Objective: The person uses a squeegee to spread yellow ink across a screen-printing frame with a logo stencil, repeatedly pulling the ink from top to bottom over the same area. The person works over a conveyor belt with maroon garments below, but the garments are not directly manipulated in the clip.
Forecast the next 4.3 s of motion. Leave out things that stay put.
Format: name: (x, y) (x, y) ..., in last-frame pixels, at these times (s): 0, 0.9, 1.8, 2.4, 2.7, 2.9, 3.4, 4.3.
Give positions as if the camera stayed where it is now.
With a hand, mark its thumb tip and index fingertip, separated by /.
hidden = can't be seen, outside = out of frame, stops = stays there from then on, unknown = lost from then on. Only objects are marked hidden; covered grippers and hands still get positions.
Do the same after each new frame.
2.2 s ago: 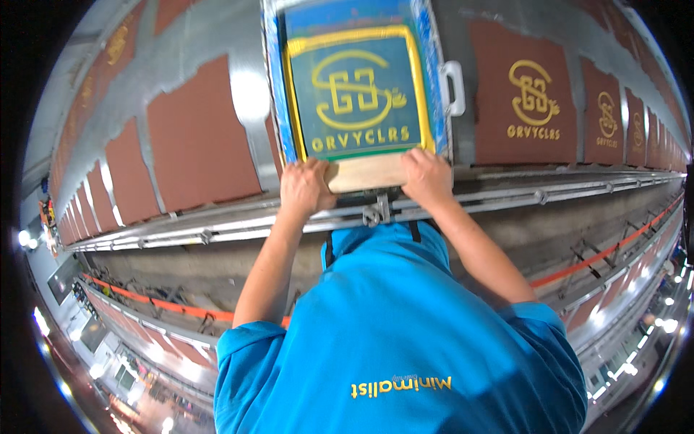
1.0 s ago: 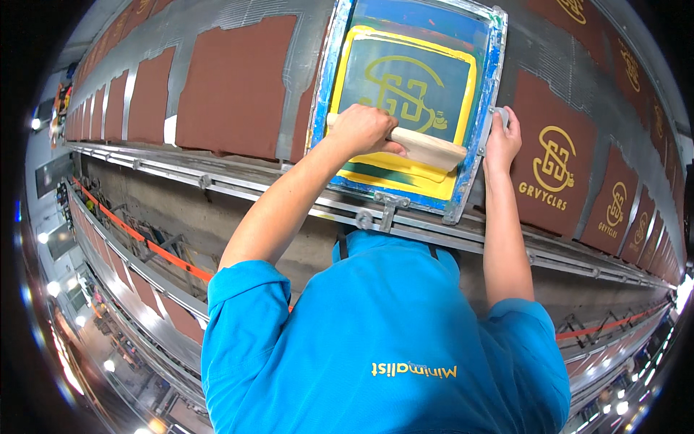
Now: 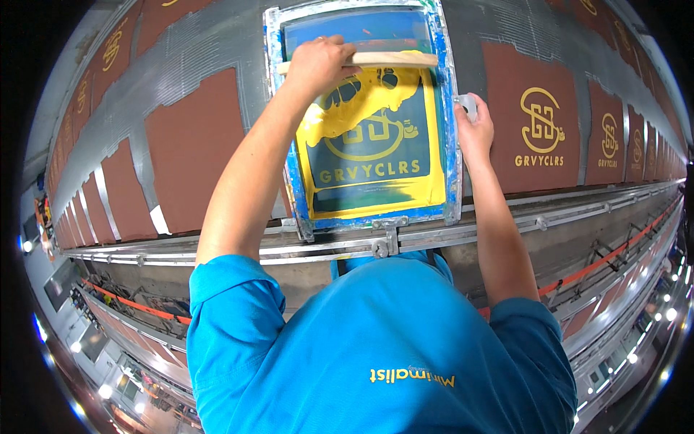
wooden squeegee: (360, 61) (369, 99) (366, 59) (374, 163) (379, 201) (378, 197) (305, 194) (210, 187)
blue screen-printing frame with logo stencil: (367, 117) (367, 122) (367, 122) (367, 122) (367, 122) (367, 115) (302, 111) (205, 149)
left hand: (361, 71)/(345, 56) (346, 119)/(322, 99) (340, 81)/(314, 77) (334, 181)/(328, 162) (346, 219)/(337, 197) (364, 209)/(358, 194) (302, 205)/(286, 196) (205, 198)/(204, 180)
right hand: (457, 105)/(470, 95) (416, 102)/(409, 88) (400, 69)/(407, 61) (418, 172)/(413, 152) (408, 205)/(416, 175) (457, 106)/(469, 92) (396, 76)/(408, 68) (265, 120)/(282, 106)

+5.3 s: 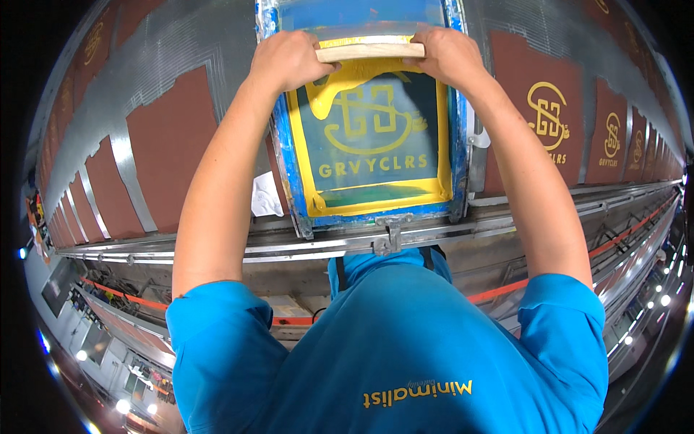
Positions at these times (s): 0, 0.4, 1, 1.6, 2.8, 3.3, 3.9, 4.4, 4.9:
wooden squeegee: (370, 50) (377, 141) (380, 67) (374, 78) (300, 190) (203, 198) (177, 133) (169, 102) (184, 134)
blue screen-printing frame with logo stencil: (368, 106) (368, 106) (368, 106) (368, 106) (293, 98) (202, 133) (208, 131) (189, 143) (189, 143)
left hand: (335, 67)/(312, 57) (336, 159)/(327, 140) (341, 90)/(318, 81) (335, 92)/(321, 78) (294, 203)/(286, 190) (204, 209)/(196, 193) (175, 148)/(171, 131) (161, 119)/(158, 113) (168, 156)/(166, 140)
right hand: (412, 59)/(418, 47) (430, 142)/(424, 133) (418, 79)/(429, 72) (423, 82)/(425, 71) (405, 63)/(415, 54) (257, 105)/(273, 93) (253, 108)/(272, 96) (187, 101)/(197, 75) (205, 128)/(208, 121)

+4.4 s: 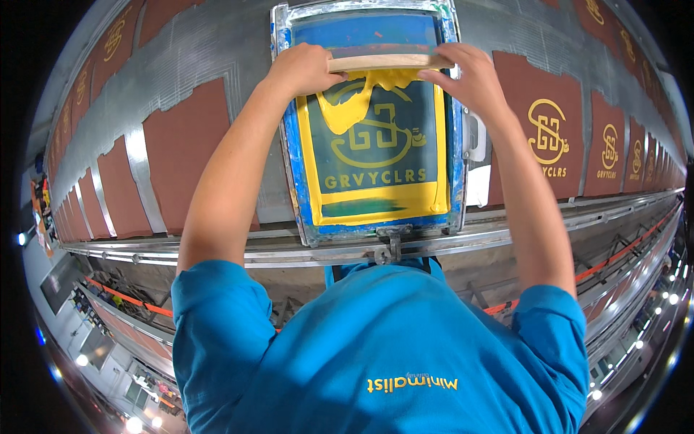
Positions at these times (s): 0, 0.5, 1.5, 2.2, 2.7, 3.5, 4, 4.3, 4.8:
wooden squeegee: (376, 63) (377, 108) (376, 63) (381, 216) (385, 199) (217, 198) (208, 181) (192, 115) (200, 117)
blue screen-printing frame with logo stencil: (372, 119) (372, 119) (372, 119) (372, 119) (376, 98) (222, 144) (215, 144) (216, 145) (193, 155)
left hand: (342, 80)/(326, 72) (338, 129)/(333, 109) (347, 77)/(324, 70) (346, 225)/(342, 206) (366, 215)/(368, 199) (216, 210)/(207, 194) (204, 187)/(199, 173) (188, 127)/(184, 118) (184, 134)/(181, 129)
right hand: (427, 72)/(443, 53) (415, 109)/(419, 104) (409, 70)/(422, 58) (416, 208)/(422, 204) (473, 95)/(477, 88) (278, 120)/(292, 111) (270, 123)/(289, 110) (272, 126)/(292, 114) (217, 120)/(226, 104)

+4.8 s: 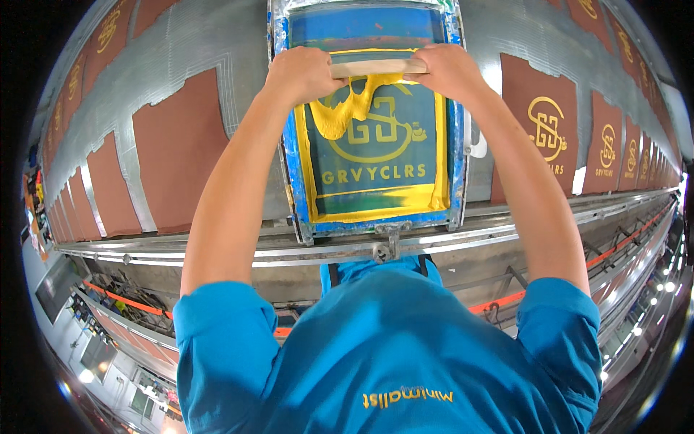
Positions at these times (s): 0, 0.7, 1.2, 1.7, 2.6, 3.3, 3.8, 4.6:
wooden squeegee: (376, 67) (380, 208) (375, 57) (377, 82) (380, 198) (215, 202) (197, 170) (191, 107)
blue screen-printing frame with logo stencil: (372, 114) (372, 114) (372, 114) (372, 114) (369, 100) (206, 148) (203, 145) (191, 150)
left hand: (342, 83)/(323, 77) (345, 223)/(340, 195) (344, 80)/(317, 72) (342, 100)/(321, 87) (366, 214)/(368, 195) (216, 217)/(205, 199) (193, 181)/(191, 163) (175, 125)/(167, 120)
right hand: (409, 79)/(420, 64) (420, 204)/(422, 193) (411, 70)/(428, 62) (410, 87)/(421, 76) (471, 85)/(477, 79) (282, 113)/(298, 101) (271, 118)/(292, 103) (215, 107)/(225, 90)

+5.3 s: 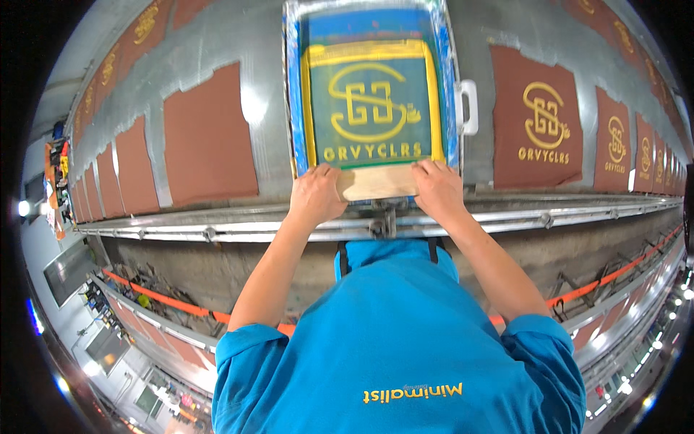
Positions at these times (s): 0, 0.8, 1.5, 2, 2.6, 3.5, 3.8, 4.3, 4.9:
wooden squeegee: (376, 181) (374, 50) (380, 181) (349, 181) (239, 179) (213, 98) (211, 100) (223, 135) (206, 151)
blue screen-printing frame with logo stencil: (371, 98) (371, 98) (371, 98) (353, 89) (230, 127) (243, 134) (225, 137) stops
left hand: (346, 194)/(340, 174) (343, 65)/(324, 56) (355, 196)/(357, 176) (329, 193)/(330, 179) (231, 192)/(221, 178) (205, 112)/(202, 103) (200, 118)/(195, 115) (207, 153)/(201, 142) (196, 166)/(196, 159)
right hand: (418, 184)/(415, 170) (403, 57)/(413, 47) (431, 149)/(443, 130) (442, 67)/(451, 60) (283, 103)/(296, 89) (287, 111)/(307, 96) (230, 96)/(237, 75) (249, 134)/(246, 121) (233, 152)/(236, 147)

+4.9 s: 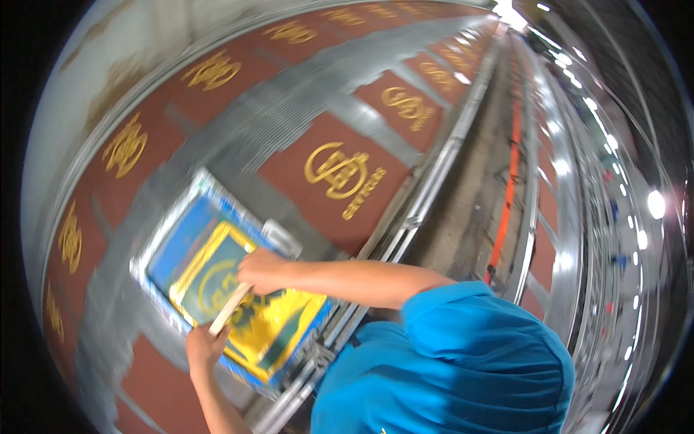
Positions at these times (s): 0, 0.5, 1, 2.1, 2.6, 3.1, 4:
wooden squeegee: (230, 307) (196, 268) (269, 312) (227, 373) (213, 398) (163, 361) (157, 349)
blue screen-printing frame with logo stencil: (233, 284) (233, 284) (233, 284) (195, 337) (181, 361) (185, 362) (189, 368)
left hand: (230, 328)/(221, 325) (195, 282)/(184, 283) (258, 337)/(248, 332) (236, 377)/(221, 379) (217, 403)/(205, 396) (169, 368)/(158, 361) (157, 366)/(150, 364)
right hand: (257, 289)/(257, 283) (223, 248)/(220, 242) (293, 294)/(284, 287) (217, 282)/(218, 273) (197, 326)/(199, 315) (198, 329)/(200, 316) (168, 341)/(165, 332)

